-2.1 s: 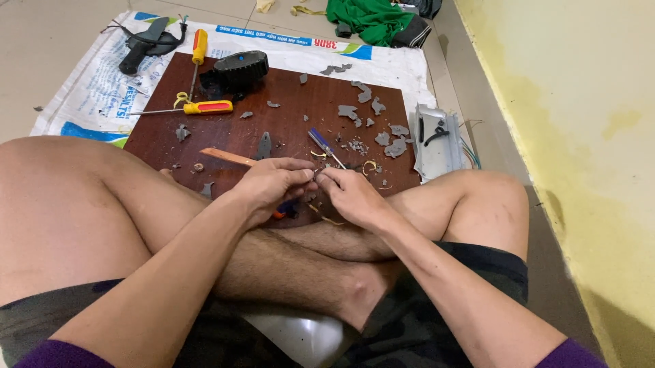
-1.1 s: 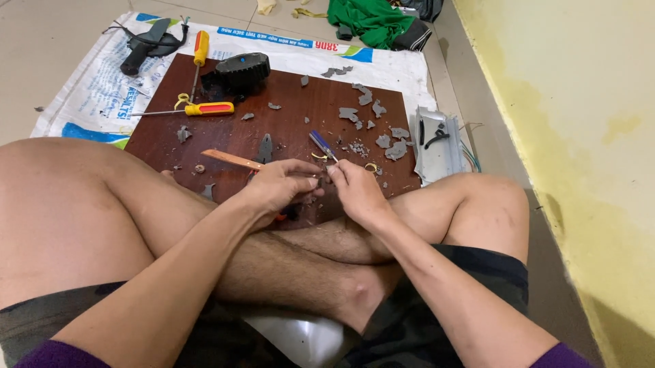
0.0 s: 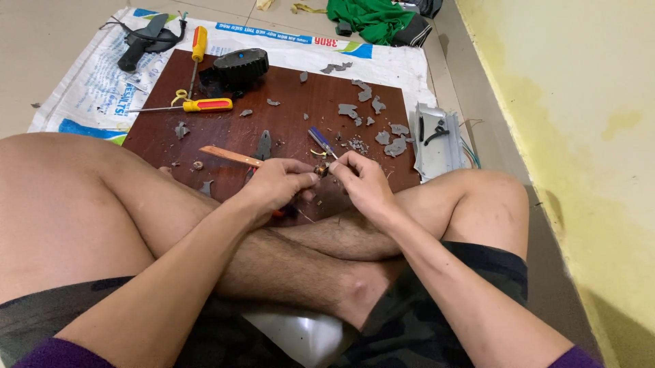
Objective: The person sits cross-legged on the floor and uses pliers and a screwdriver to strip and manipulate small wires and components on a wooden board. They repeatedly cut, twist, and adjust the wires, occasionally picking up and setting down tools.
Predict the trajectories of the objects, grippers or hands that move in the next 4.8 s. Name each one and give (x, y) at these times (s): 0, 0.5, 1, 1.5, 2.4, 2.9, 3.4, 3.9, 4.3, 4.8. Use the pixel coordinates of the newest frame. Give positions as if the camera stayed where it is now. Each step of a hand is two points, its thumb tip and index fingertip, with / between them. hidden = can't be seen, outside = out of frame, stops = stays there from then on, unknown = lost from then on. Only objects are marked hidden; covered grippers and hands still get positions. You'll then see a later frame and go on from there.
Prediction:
small black coil component: (320, 171) (325, 173) (327, 170) (317, 177) (317, 170) (317, 173) (318, 174) (302, 180) (286, 162) (294, 164)
thin copper wire: (306, 216) (321, 215) (320, 212) (315, 216) hidden hidden hidden (317, 173) (310, 165) (343, 151)
left hand: (314, 180)/(311, 171) (312, 185)/(313, 188) (318, 187)/(318, 186) (308, 184)/(310, 181) (317, 183)/(312, 171) (313, 181)/(314, 174) (311, 183)/(314, 176) (293, 164)/(291, 177) (276, 157)/(292, 168) (287, 156)/(294, 167)
right hand: (334, 170)/(333, 176) (322, 175)/(324, 183) (330, 167)/(331, 176) (316, 181)/(317, 195) (326, 179)/(322, 174) (325, 173)/(323, 168) (327, 173)/(324, 172) (330, 169)/(326, 167) (332, 165)/(329, 165) (354, 151)/(365, 146)

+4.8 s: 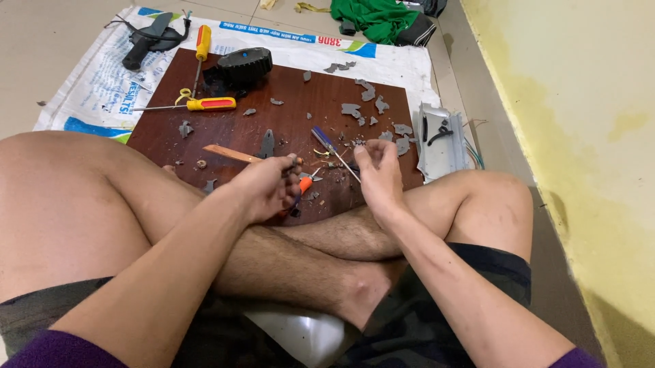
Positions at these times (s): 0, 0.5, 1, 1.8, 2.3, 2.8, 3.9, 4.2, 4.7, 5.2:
small black coil component: (297, 163) (319, 177) (306, 172) (317, 177) (309, 179) (308, 183) (306, 179) (303, 178) (304, 192) (282, 149)
thin copper wire: (346, 149) (352, 154) (358, 159) (380, 164) (393, 167) (405, 175) (395, 183) (398, 183) (402, 182) (406, 182)
left hand: (289, 154)/(297, 165) (318, 170)/(318, 174) (299, 162)/(299, 162) (313, 185)/(311, 176) (302, 172)/(297, 174) (303, 177)/(297, 177) (297, 173)/(293, 175) (291, 173)/(296, 175) (305, 182)/(298, 189) (274, 149)/(276, 156)
right hand: (356, 149)/(368, 144) (328, 177)/(322, 178) (322, 189)/(325, 186) (330, 176)/(318, 160) (323, 184)/(323, 179) (329, 185)/(332, 180) (317, 190)/(319, 182) (321, 190)/(326, 185) (328, 172)/(331, 170) (331, 180)/(333, 180)

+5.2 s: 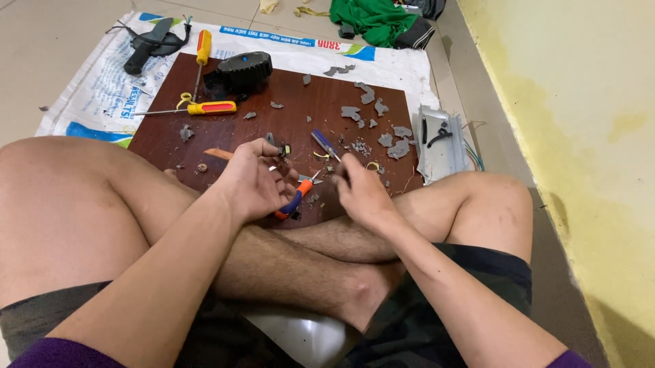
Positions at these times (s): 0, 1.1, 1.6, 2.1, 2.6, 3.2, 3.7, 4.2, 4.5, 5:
small black coil component: (283, 150) hidden hidden (291, 188) (241, 159) (357, 169) stops
thin copper wire: (407, 183) (411, 142) (395, 113) (379, 86) (347, 110) hidden hidden hidden hidden hidden
left hand: (275, 150)/(277, 157) (306, 207)/(304, 201) (306, 193)/(312, 199) (306, 194)/(289, 190) (285, 174)/(287, 179) (236, 178)/(240, 181) (165, 126)/(173, 130) (82, 208)/(70, 214) (36, 200)/(6, 200) (20, 209)/(8, 232)
right hand: (333, 181)/(335, 181) (395, 148)/(386, 156) (396, 218)/(370, 205) (376, 123)/(384, 118) (317, 160)/(324, 154) (298, 165)/(295, 160) (219, 193)/(212, 191) (186, 178)/(180, 177) (186, 176)/(180, 174) (202, 175)/(196, 179)

